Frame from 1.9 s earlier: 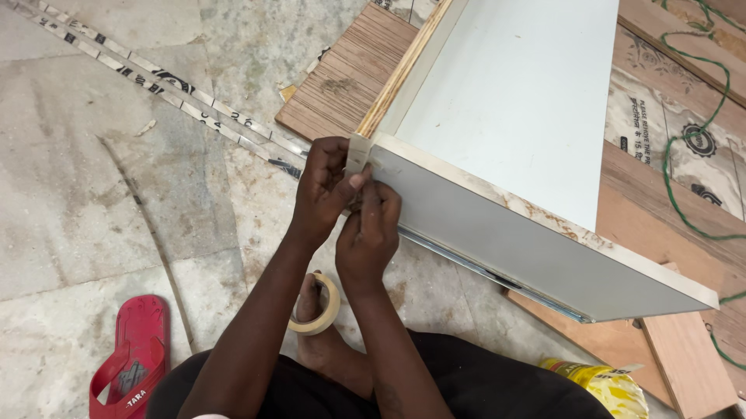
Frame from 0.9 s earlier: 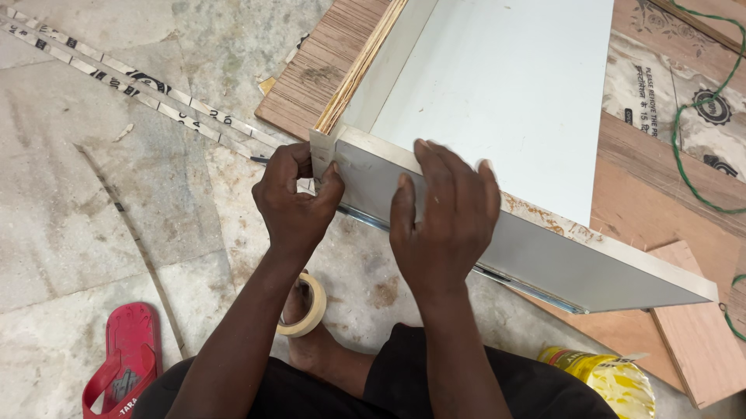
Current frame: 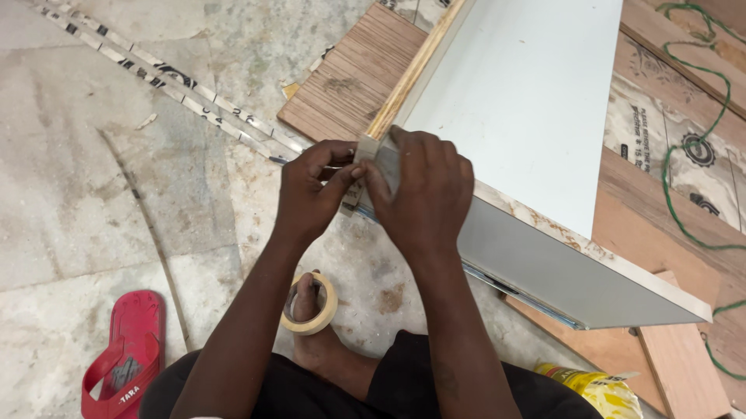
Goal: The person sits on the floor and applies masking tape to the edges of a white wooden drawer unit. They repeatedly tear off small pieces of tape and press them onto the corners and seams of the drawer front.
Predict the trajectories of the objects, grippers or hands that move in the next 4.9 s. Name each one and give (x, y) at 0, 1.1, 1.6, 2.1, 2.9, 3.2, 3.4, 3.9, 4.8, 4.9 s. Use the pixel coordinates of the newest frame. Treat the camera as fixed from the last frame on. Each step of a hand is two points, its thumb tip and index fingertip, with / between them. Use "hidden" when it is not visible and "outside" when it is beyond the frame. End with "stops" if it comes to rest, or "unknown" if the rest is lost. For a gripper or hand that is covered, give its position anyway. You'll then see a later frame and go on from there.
roll of masking tape: (310, 304) (310, 304) (310, 304) (321, 302) (322, 276) (324, 277) (326, 277) (321, 283) (325, 285) (329, 283)
left hand: (358, 166)/(358, 150) (368, 141)/(374, 131) (350, 164)/(358, 172) (330, 334)/(317, 301) (308, 297)/(322, 260) (319, 301)/(331, 270) (320, 303)/(322, 282) (314, 291)/(322, 275) (323, 322)/(325, 287) (327, 317)/(323, 294)
right hand: (366, 167)/(394, 131) (377, 169)/(396, 136) (403, 171)/(393, 133) (394, 265)/(387, 248) (346, 320)/(351, 295) (333, 296)/(340, 276) (342, 278)/(343, 271) (317, 308)/(314, 289) (362, 296)/(369, 296) (361, 296)/(368, 305)

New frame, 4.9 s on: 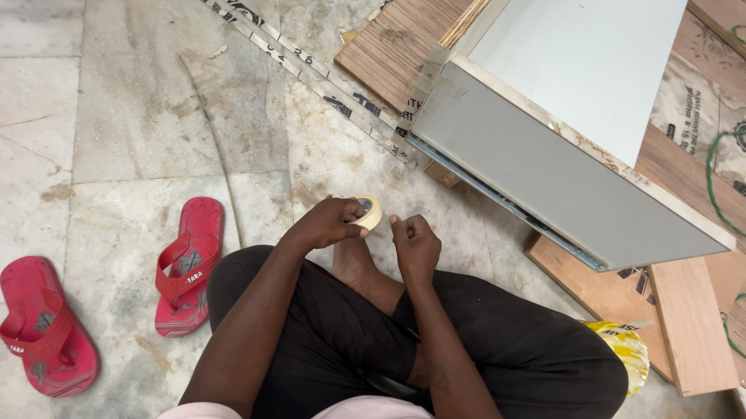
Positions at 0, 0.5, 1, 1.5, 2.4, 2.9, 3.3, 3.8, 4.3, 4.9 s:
left hand: (365, 234)/(362, 218) (368, 243)/(361, 222) (367, 241)/(358, 228) stops
right hand: (396, 221)/(401, 232) (379, 223)/(380, 212) (373, 225)/(378, 217) (373, 229)/(377, 221) (369, 233)/(375, 224) (372, 233)/(376, 227) (377, 228)/(378, 224) stops

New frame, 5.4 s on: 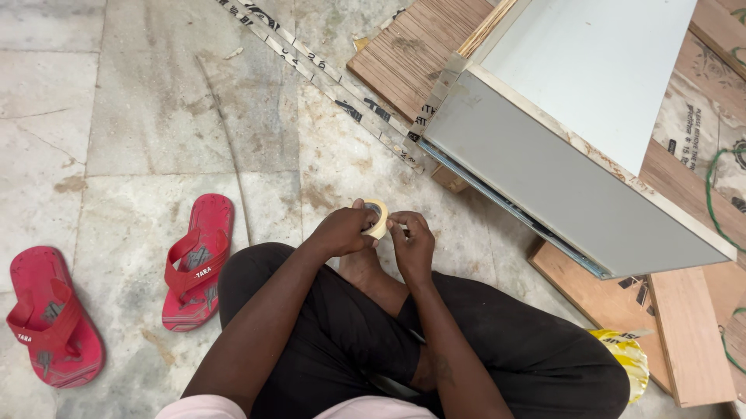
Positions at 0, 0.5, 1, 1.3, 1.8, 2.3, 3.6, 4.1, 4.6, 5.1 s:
roll of masking tape: (373, 219) (375, 218) (379, 221) (378, 219) (379, 216) (383, 216) (355, 219) stops
small piece of masking tape: hidden hidden hidden hidden (397, 235) (398, 234) (433, 211) (422, 155) (425, 111) (424, 112)
left hand: (375, 247)/(375, 224) (380, 245)/(372, 230) (377, 236)/(378, 221) (380, 235)/(375, 223) (376, 230)/(376, 223) (375, 228)/(379, 218) (408, 226)/(390, 186) (409, 146)/(410, 143) (413, 103)/(414, 93) (413, 107)/(415, 97)
right hand: (388, 223)/(390, 220) (397, 235)/(397, 236) (394, 232)/(405, 228) (396, 238)/(406, 242) (407, 235)/(414, 238) (413, 231)/(420, 235) (448, 225)/(454, 218) (425, 165)/(434, 163) (432, 116)/(440, 125) (433, 116)/(439, 126)

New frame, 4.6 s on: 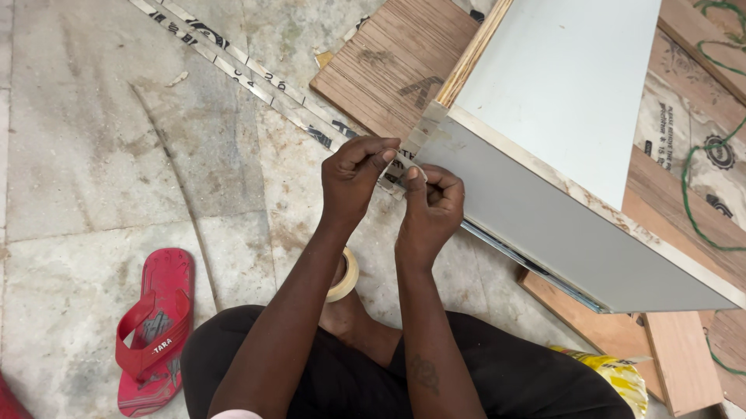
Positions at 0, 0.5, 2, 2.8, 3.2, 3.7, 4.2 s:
left hand: (392, 154)/(394, 142) (392, 156)/(394, 144) (393, 152)/(394, 151) (401, 144)/(414, 118) (404, 129)/(409, 135) (403, 127)/(410, 138) (399, 133)/(413, 136)
right hand: (416, 170)/(425, 178) (417, 168)/(424, 179) (416, 169)/(424, 183) (416, 162)/(432, 172) (418, 165)/(425, 168) (409, 195)/(414, 158) (416, 171)/(424, 181)

